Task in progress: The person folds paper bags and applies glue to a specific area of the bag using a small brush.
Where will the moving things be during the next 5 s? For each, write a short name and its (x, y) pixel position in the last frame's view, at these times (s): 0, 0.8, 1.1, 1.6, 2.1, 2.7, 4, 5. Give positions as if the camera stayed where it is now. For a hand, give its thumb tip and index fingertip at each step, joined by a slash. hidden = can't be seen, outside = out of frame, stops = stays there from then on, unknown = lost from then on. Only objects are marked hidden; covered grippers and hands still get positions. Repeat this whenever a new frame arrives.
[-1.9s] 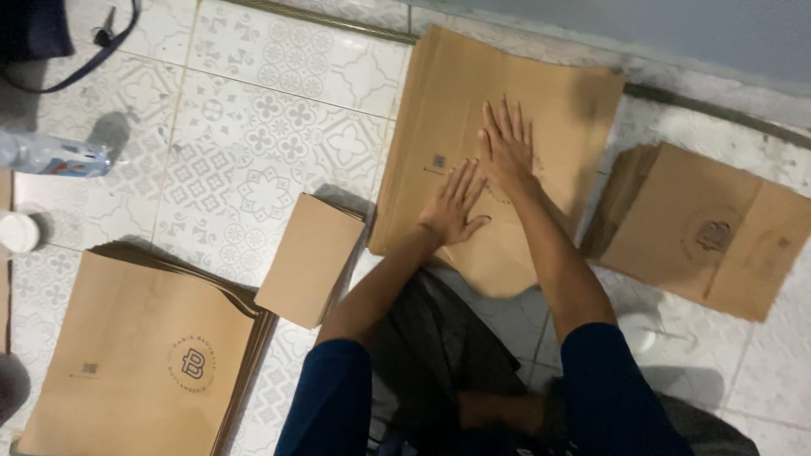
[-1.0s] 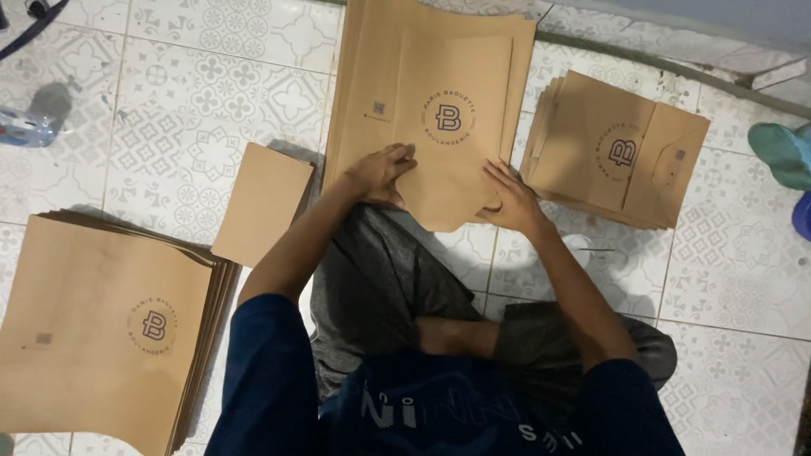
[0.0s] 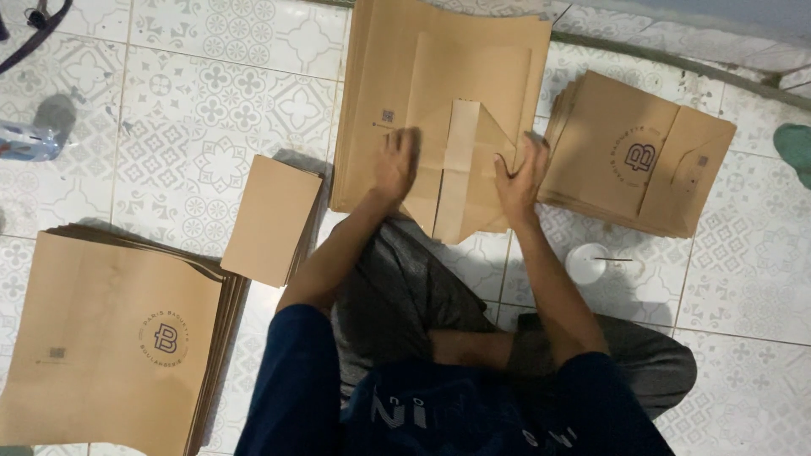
left hand: (421, 154)/(415, 136) (428, 164)/(434, 151) (449, 169)/(450, 138) (472, 174)/(459, 132) (480, 169)/(470, 147) (479, 164)/(468, 161) (457, 158)/(450, 119) (446, 203)/(447, 171)
right hand: (499, 156)/(522, 137) (485, 179)/(489, 144) (457, 171)/(476, 137) (493, 172)/(511, 146) (496, 184)/(511, 178) (507, 174)/(506, 174) (470, 132)/(486, 102) (470, 221)/(477, 198)

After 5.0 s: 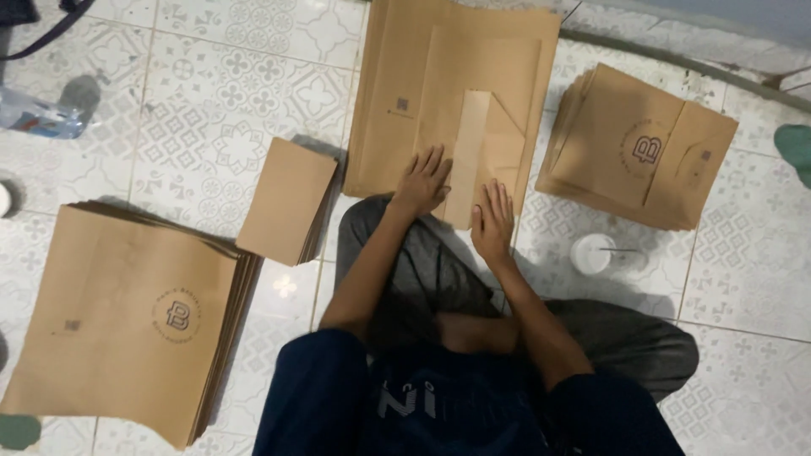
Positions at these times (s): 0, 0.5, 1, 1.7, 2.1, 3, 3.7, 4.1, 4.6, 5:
brown paper bag with logo: (475, 127) (472, 126) (466, 118) (466, 118) (466, 118) (473, 109) stops
rectangular cardboard insert: (286, 201) (286, 201) (276, 190) (306, 173) (412, 140) (450, 145) (481, 143) (475, 141) (481, 141) (487, 132)
left hand: (450, 191)/(452, 160) (439, 211)/(437, 195) (293, 239)/(265, 216) (296, 226)/(253, 214) (371, 156)/(358, 137) (398, 157)/(390, 146) (454, 158)/(446, 146) (453, 172)/(456, 158) (451, 160)/(435, 118) (436, 136)/(429, 118)
right hand: (473, 208)/(481, 185) (491, 191)/(499, 178) (326, 173)/(329, 154) (385, 155)/(388, 148) (457, 174)/(466, 161) (502, 178)/(531, 154) (488, 176)/(524, 143) (474, 156)/(479, 114) (481, 159)/(486, 113) (495, 149)/(505, 105)

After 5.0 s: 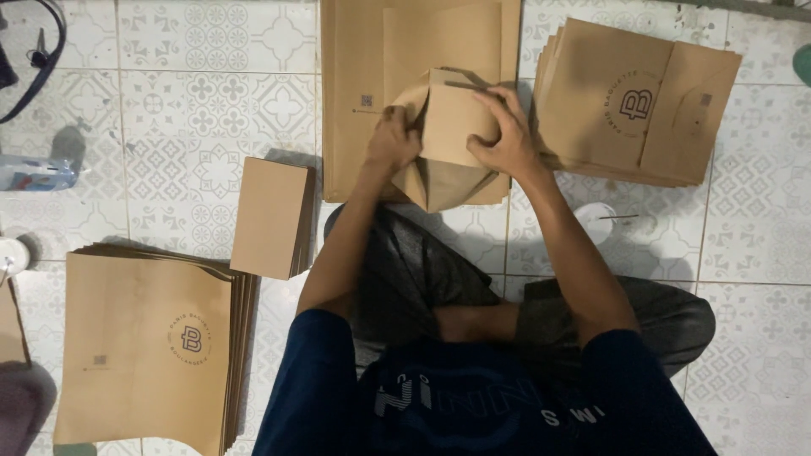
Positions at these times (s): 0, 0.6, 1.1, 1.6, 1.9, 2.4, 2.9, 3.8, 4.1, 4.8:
rectangular cardboard insert: (459, 125) (439, 133) (442, 145) (442, 144) (443, 145) (443, 143) (442, 142) (448, 143) (443, 147) (439, 144)
small glue brush: (618, 217) (618, 217) (618, 217) (618, 217) (618, 217) (618, 217) (618, 217) (618, 217) (618, 217) (592, 210)
left hand: (415, 133)/(406, 113) (383, 131)/(382, 123) (396, 131)/(384, 126) (400, 132)/(387, 125) (400, 134)/(387, 126) (398, 135)/(390, 123) (405, 133)/(390, 123) (420, 142)/(398, 126) (442, 175)/(420, 144) (560, 233)/(553, 211)
right hand: (471, 140)/(473, 93) (451, 174)/(433, 123) (430, 184)/(412, 139) (448, 181)/(425, 132) (446, 181)/(427, 133) (447, 178)/(423, 124) (451, 174)/(426, 130) (438, 186)/(435, 143) (446, 193)/(442, 189) (592, 202)/(608, 198)

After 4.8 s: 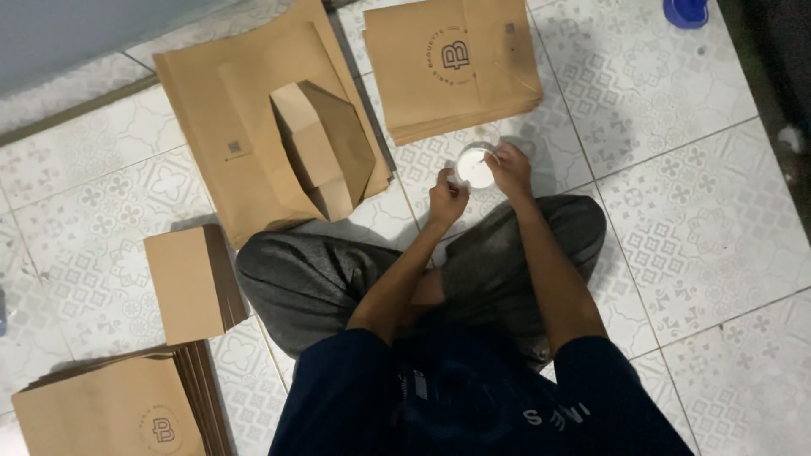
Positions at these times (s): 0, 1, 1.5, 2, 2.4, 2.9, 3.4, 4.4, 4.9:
brown paper bag with logo: (294, 127) (294, 127) (294, 127) (294, 127) (299, 124) (307, 121) (308, 124) stops
small glue brush: (490, 156) (497, 147) (486, 150) (477, 148) (350, 131) (296, 153) (293, 153) (298, 168) (293, 146)
left hand: (467, 187)/(454, 171) (456, 176)/(456, 157) (448, 174)/(451, 148) (323, 166)/(318, 153) (313, 161)/(258, 140) (281, 171)/(257, 148) stops
right hand: (484, 149)/(497, 140) (496, 145)/(498, 140) (485, 148)/(484, 143) (482, 141)/(488, 139) (358, 124)/(364, 117) (296, 147)/(299, 141) (293, 154)/(296, 150) (298, 173)/(299, 168) (296, 146)/(295, 142)

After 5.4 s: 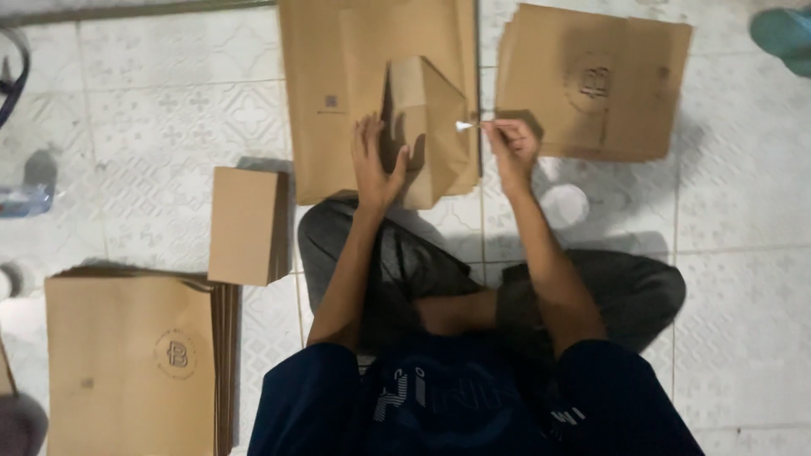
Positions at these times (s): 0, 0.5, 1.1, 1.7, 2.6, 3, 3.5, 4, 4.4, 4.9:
brown paper bag with logo: (405, 99) (405, 102) (405, 102) (405, 102) (395, 110) (388, 108) (388, 108) (389, 107) (390, 106) (401, 104)
small glue brush: (479, 124) (599, 210) (582, 203) (589, 197) (459, 140) (451, 130) (458, 132) (459, 143) (458, 139) (479, 126)
left hand: (406, 146)/(382, 121) (549, 222)/(537, 192) (554, 226)/(544, 188) (464, 176)/(446, 149) (489, 204)/(470, 156) (486, 205)/(467, 162) (490, 202)/(466, 156) (492, 200)/(469, 157) (490, 197)/(468, 156) (446, 165)/(429, 144)
right hand: (485, 125)/(492, 122) (591, 202)/(596, 200) (581, 202)/(581, 196) (604, 196)/(621, 184) (456, 142)/(459, 134) (447, 141)/(452, 135) (459, 133)/(462, 130) (458, 149)/(463, 143) (454, 147)/(463, 142) (482, 126)/(491, 122)

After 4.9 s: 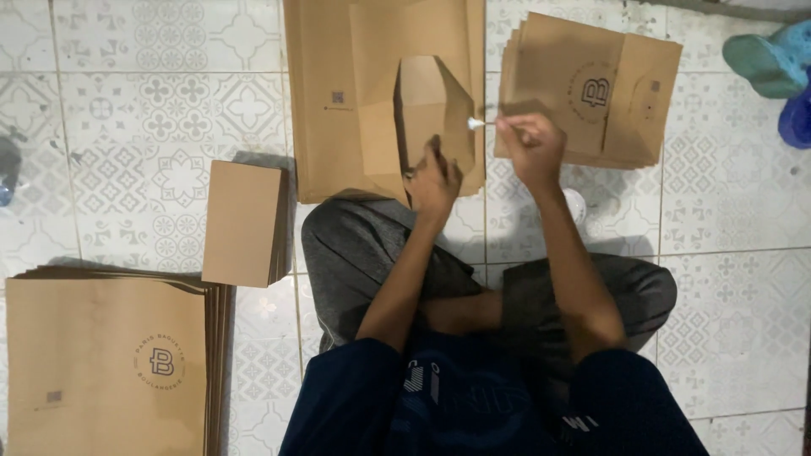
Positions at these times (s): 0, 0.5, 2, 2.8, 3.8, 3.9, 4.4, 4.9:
small glue brush: (492, 124) (602, 212) (588, 192) (426, 130) (424, 108) (429, 126) (430, 133) (537, 155)
left hand: (451, 163)/(435, 141) (546, 210)/(541, 176) (521, 243)/(523, 207) (459, 191)/(427, 172) (459, 194)/(426, 172) (459, 193)/(426, 172) (460, 195)/(426, 171) (447, 185)/(419, 158)
right hand: (495, 124)/(504, 120) (604, 210)/(608, 207) (590, 191)/(599, 185) (424, 129)/(426, 125) (426, 101)/(425, 99) (427, 120)/(429, 120) (429, 129)/(434, 132) (537, 151)/(550, 146)

